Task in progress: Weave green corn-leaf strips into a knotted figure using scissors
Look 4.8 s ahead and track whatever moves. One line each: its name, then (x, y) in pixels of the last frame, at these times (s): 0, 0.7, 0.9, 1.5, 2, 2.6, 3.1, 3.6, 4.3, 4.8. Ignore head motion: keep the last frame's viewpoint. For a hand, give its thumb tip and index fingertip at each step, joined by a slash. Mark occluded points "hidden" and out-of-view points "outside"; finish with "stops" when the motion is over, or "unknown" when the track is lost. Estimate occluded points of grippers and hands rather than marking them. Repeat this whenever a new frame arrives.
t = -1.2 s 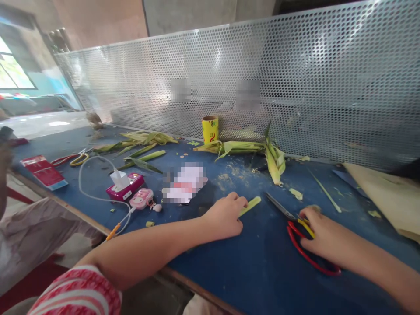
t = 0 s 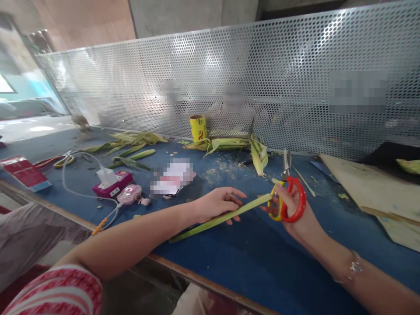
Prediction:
scissors with red and yellow handles: (289, 191) (280, 190) (279, 189) (279, 188) (292, 183) (282, 188) (280, 188) (267, 193) (263, 191) (264, 213)
long green corn husk leaf: (223, 218) (222, 212) (221, 212) (236, 195) (226, 219) (229, 223) (232, 224) (234, 231) (225, 226) (230, 228)
left hand: (242, 208)/(247, 199) (244, 201)/(241, 203) (241, 203)/(239, 204) (237, 190)/(233, 192) (243, 197)/(242, 174) (237, 189)/(231, 182) (247, 196)/(233, 183) (247, 196)/(232, 185) (235, 187)/(224, 180) (237, 191)/(228, 182)
right hand: (272, 186)/(278, 186) (257, 198)/(274, 174) (254, 198)/(274, 171) (253, 198)/(271, 170) (265, 190)/(283, 164) (259, 196)/(274, 169) (255, 194)/(272, 169) (245, 199)/(258, 173) (254, 194)/(259, 176) (247, 197)/(246, 196)

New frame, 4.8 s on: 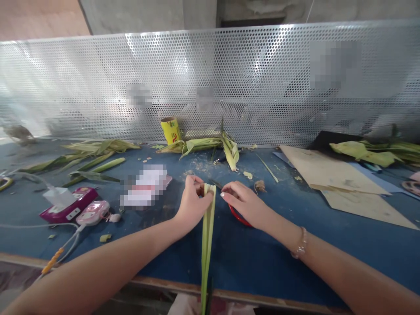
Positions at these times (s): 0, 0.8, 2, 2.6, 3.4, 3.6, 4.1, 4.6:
scissors with red and yellow handles: (235, 208) (255, 199) stops
long green corn husk leaf: (208, 229) (229, 228) (230, 221) (219, 216) (227, 209) (220, 218) (226, 223) (231, 228)
left hand: (212, 191)/(202, 184) (216, 191)/(201, 183) (215, 191)/(204, 182) (205, 184)/(193, 177) (205, 187)/(193, 179) (211, 190)/(197, 179) (221, 199)/(209, 184) (215, 187)/(201, 179)

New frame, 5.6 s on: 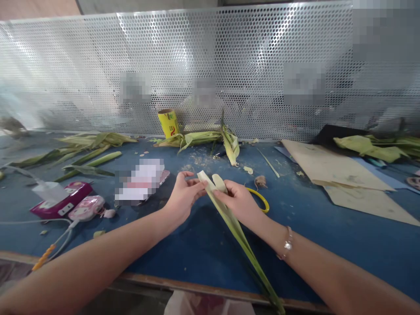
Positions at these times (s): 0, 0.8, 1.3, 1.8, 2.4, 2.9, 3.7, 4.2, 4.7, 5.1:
long green corn husk leaf: (233, 226) (233, 228) (230, 221) (227, 220) (236, 220) (223, 225) (220, 229) (218, 231) (215, 232) (206, 230)
left hand: (207, 181)/(194, 174) (208, 187)/(198, 178) (215, 187)/(200, 179) (210, 189)/(200, 178) (204, 187)/(195, 179) (215, 192)/(201, 178) (217, 199)/(209, 184) (214, 190)/(203, 180) (212, 190)/(201, 180) (212, 185)/(200, 178)
right hand: (214, 192)/(218, 197) (217, 189)/(219, 192) (216, 191)/(217, 195) (215, 191)/(221, 196) (218, 188)/(220, 193) (216, 187)/(215, 188) (219, 185)/(219, 185) (214, 190)/(219, 195) (217, 192)/(219, 197) (209, 195)/(213, 192)

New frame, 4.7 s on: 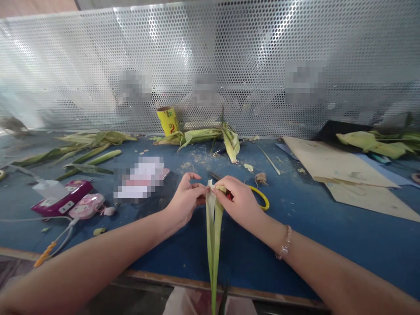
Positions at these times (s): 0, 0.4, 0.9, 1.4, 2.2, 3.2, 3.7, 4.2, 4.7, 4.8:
scissors with red and yellow handles: (256, 194) (256, 194) (256, 194) (256, 194) (256, 194) (256, 194) (256, 194) (256, 194) (236, 195) (236, 196)
long green corn husk leaf: (214, 229) (204, 228) (216, 224) (218, 228) (213, 226) (225, 216) (200, 184) (187, 174) (148, 161) (144, 160)
left hand: (211, 188)/(199, 178) (211, 182)/(198, 175) (214, 186)/(199, 177) (213, 187)/(198, 179) (210, 183)/(194, 177) (214, 188)/(203, 179) (182, 167)/(169, 162) (200, 174)/(197, 167) (181, 159)/(173, 156) (179, 157)/(171, 156)
right hand: (215, 190)/(217, 195) (208, 192)/(212, 189) (216, 186)/(222, 191) (219, 189)/(218, 194) (212, 193)/(215, 188) (216, 184)/(215, 186) (217, 192)/(218, 202) (222, 180)/(225, 185) (230, 193)/(232, 192) (232, 196)/(235, 190)

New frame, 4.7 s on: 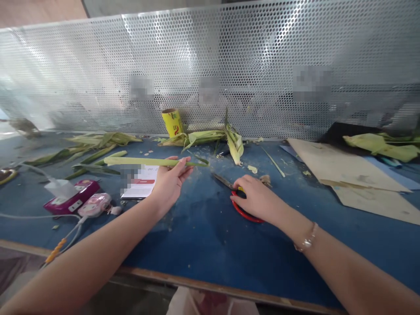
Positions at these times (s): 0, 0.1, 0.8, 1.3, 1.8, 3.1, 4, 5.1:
scissors with red and yellow handles: (240, 197) (240, 197) (236, 189) (241, 193) (238, 195) (244, 189) (257, 194) (257, 194)
long green corn husk leaf: (154, 162) (150, 161) (138, 156) (151, 147) (160, 132) (189, 158) (220, 207) (223, 220)
left hand: (186, 160)/(178, 158) (184, 158)/(176, 157) (188, 162)/(174, 157) (192, 168)/(186, 162) (198, 172)/(189, 162) (208, 177)/(199, 167) (224, 194)/(216, 192) (226, 191)/(221, 191)
right hand: (234, 194)/(236, 193) (236, 198)/(239, 192) (248, 194)/(237, 176) (235, 198)/(237, 175) (230, 201)/(228, 179) (242, 188)/(246, 186) (219, 186)/(223, 191) (218, 195)/(216, 195)

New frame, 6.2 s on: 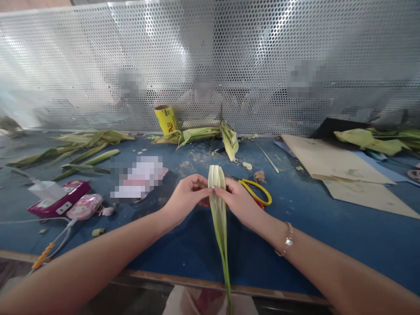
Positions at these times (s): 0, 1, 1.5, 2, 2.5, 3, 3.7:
left hand: (216, 189)/(210, 189) (210, 184)/(206, 183) (211, 196)/(209, 189) (216, 193)/(210, 189) (214, 186)/(211, 191) (211, 186)/(210, 189) (215, 197)/(214, 191)

